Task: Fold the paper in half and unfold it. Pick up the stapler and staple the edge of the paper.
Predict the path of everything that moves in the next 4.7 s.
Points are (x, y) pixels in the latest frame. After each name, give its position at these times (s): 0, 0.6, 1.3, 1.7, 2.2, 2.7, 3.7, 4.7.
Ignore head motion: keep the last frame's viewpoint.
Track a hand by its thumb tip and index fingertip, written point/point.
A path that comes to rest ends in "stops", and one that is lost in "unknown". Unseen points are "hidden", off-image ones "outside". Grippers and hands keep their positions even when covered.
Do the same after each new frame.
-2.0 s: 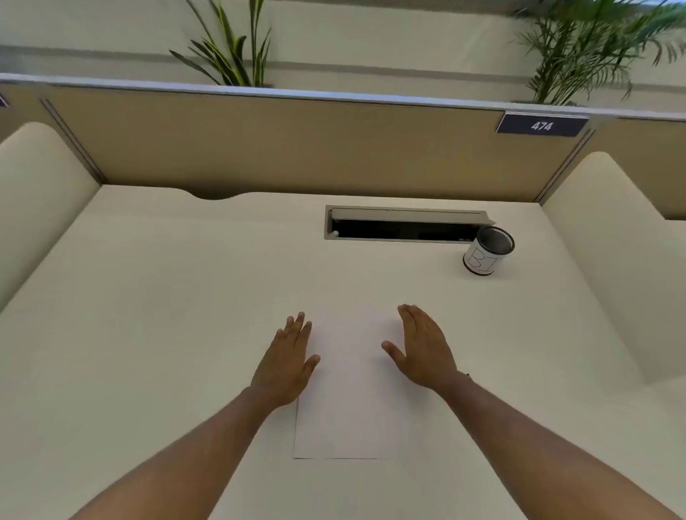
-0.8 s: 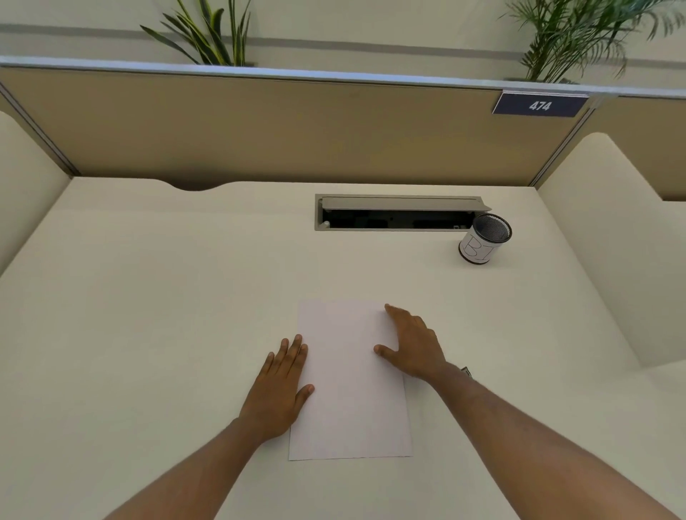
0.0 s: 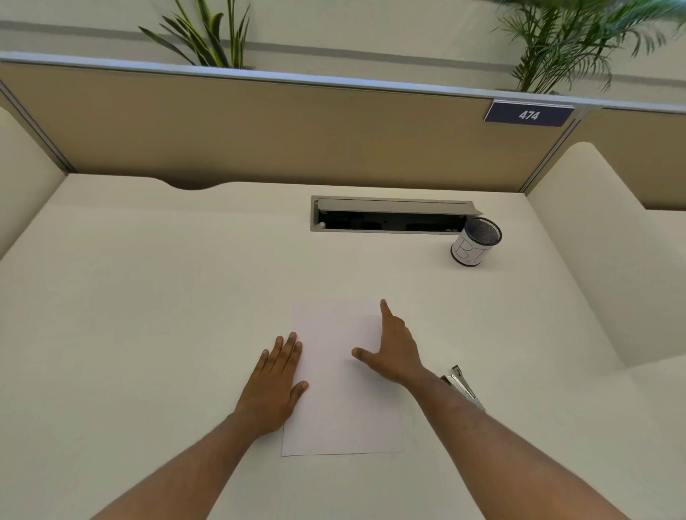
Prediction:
white paper sheets: (342, 376) (331, 376) (341, 368) (350, 348) (348, 339) (343, 331) (339, 349) (329, 348)
left hand: (304, 378)/(296, 341) (302, 380)/(296, 341) (306, 365)/(283, 331) (308, 329)/(309, 325) (298, 328)/(299, 311) (296, 331)/(297, 319) (272, 332)/(246, 308) (269, 322)/(278, 320)
right hand: (353, 351)/(387, 301) (345, 345)/(369, 339) (370, 353)/(368, 341) (388, 343)/(387, 331) (384, 337)/(385, 334) (382, 342)/(379, 341) (399, 337)/(396, 330) (377, 330)/(380, 297)

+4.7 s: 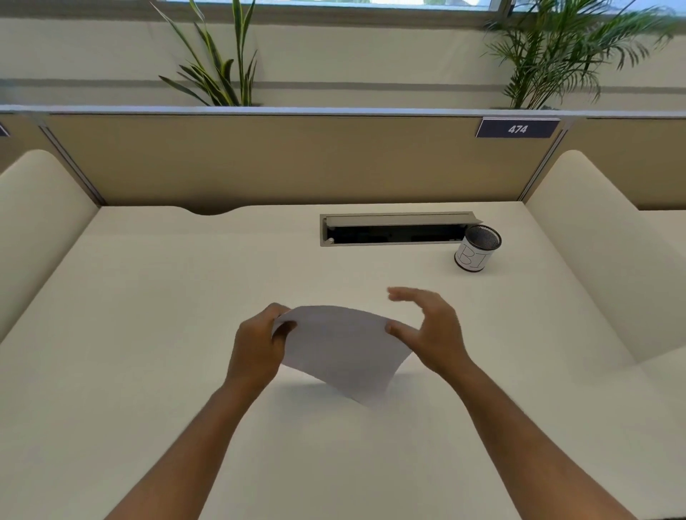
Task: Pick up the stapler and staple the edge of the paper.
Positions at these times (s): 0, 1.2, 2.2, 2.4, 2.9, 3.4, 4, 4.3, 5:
white paper sheets: (343, 348) (351, 320) (343, 344) (342, 346) (340, 343) (334, 337) (336, 336) stops
small metal stapler: (476, 390) (476, 390) (473, 379) (469, 383) (459, 384) (426, 414) (422, 421) (417, 419) (418, 417)
left hand: (287, 325)/(295, 322) (316, 340)/(314, 332) (311, 361)/(307, 351) (311, 363)/(307, 352) (310, 360)/(308, 350) (304, 358)/(301, 347) stops
right hand: (386, 328)/(387, 297) (385, 341)/(382, 334) (456, 383)/(468, 367) (452, 390)/(470, 375) (446, 387)/(452, 377) (422, 399)/(410, 394) (413, 403)/(400, 409) (411, 410)/(402, 411) (408, 406)/(401, 408)

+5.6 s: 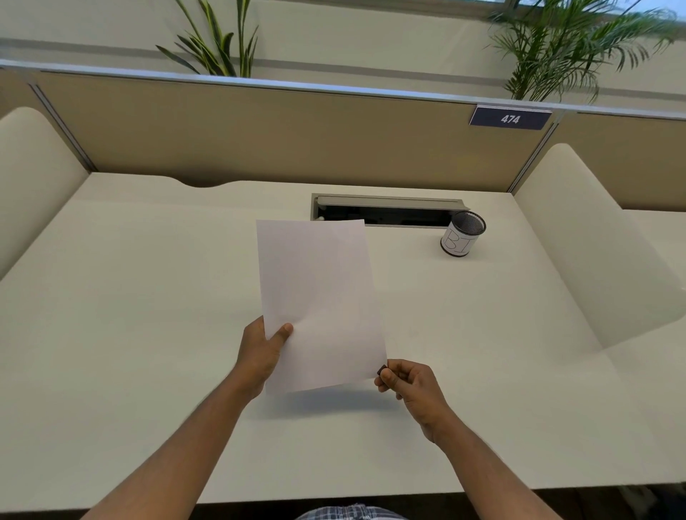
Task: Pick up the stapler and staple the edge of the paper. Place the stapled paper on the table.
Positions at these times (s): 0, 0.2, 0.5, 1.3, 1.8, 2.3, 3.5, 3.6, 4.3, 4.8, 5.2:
white paper sheets: (320, 305) (319, 303) (314, 295) (313, 294) (313, 294) (316, 298) (338, 329) (339, 331) (348, 338) (348, 336) (352, 323)
small metal stapler: (385, 374) (384, 369) (387, 366) (417, 341) (420, 335) (436, 345) stops
left hand: (289, 324)/(287, 314) (289, 321)/(287, 312) (284, 313)/(282, 305) (285, 311)/(281, 305) (284, 311)/(281, 304) (287, 312)/(283, 307) (348, 299)/(351, 292) (350, 298)/(353, 295) (353, 292)/(352, 300) (350, 290)/(346, 284) (355, 283)/(348, 268)
right hand: (382, 372)/(377, 377) (381, 369)/(377, 372) (387, 367)/(379, 359) (415, 358)/(416, 340) (421, 354)/(419, 332) (385, 367)/(374, 336) (363, 306)/(367, 296) (364, 308)/(367, 297) (359, 302)/(359, 305) (366, 300)/(363, 298) (359, 285)/(355, 276)

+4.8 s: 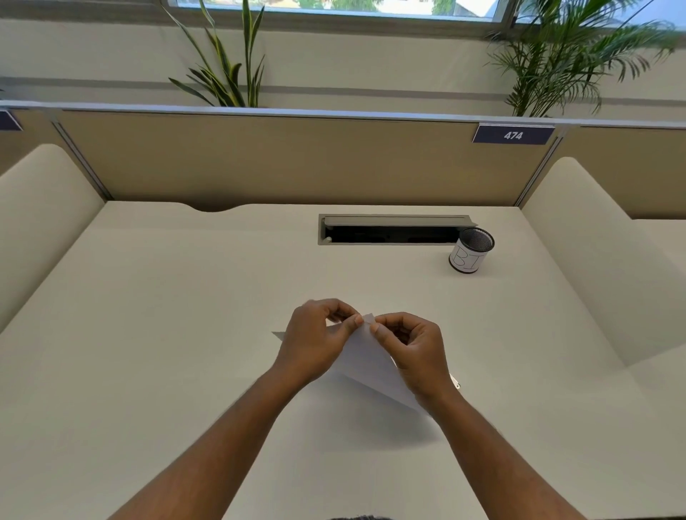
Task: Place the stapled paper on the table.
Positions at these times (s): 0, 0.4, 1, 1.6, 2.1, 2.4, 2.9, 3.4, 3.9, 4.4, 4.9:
white paper sheets: (359, 362) (363, 349) (342, 368) (339, 376) (341, 373) (346, 353) (345, 325) (347, 330) (321, 300) (290, 266) (273, 249)
left hand: (359, 315)/(356, 309) (364, 309)/(357, 293) (340, 292)/(337, 282) (344, 298)/(345, 298) (344, 314)/(346, 318) (317, 299)/(322, 307) (291, 295)/(298, 299) (290, 335)/(297, 336) (265, 295)/(273, 301) (240, 265)/(249, 270) (232, 251)/(238, 254)
right hand: (375, 325)/(373, 323) (368, 310)/(364, 300) (347, 290)/(350, 282) (358, 301)/(356, 304) (374, 298)/(367, 300) (413, 293)/(435, 279) (390, 319)/(390, 306) (384, 335)/(380, 326) (357, 298)/(357, 294) (334, 268)/(325, 262) (307, 247)/(309, 243)

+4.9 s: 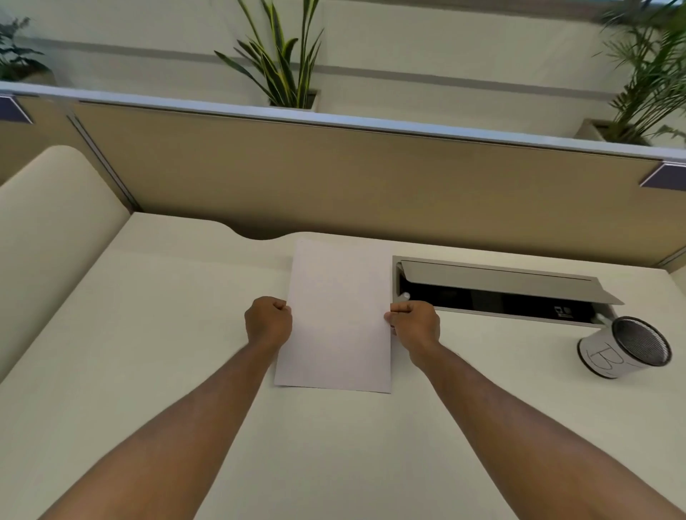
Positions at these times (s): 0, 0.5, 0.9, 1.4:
white paper sheets: (339, 315) (333, 303) stops
left hand: (283, 312)/(291, 318) (284, 293)/(285, 292) (283, 291)/(280, 289) (284, 300)/(285, 308)
right hand: (383, 316)/(386, 310) (376, 304)/(379, 300) stops

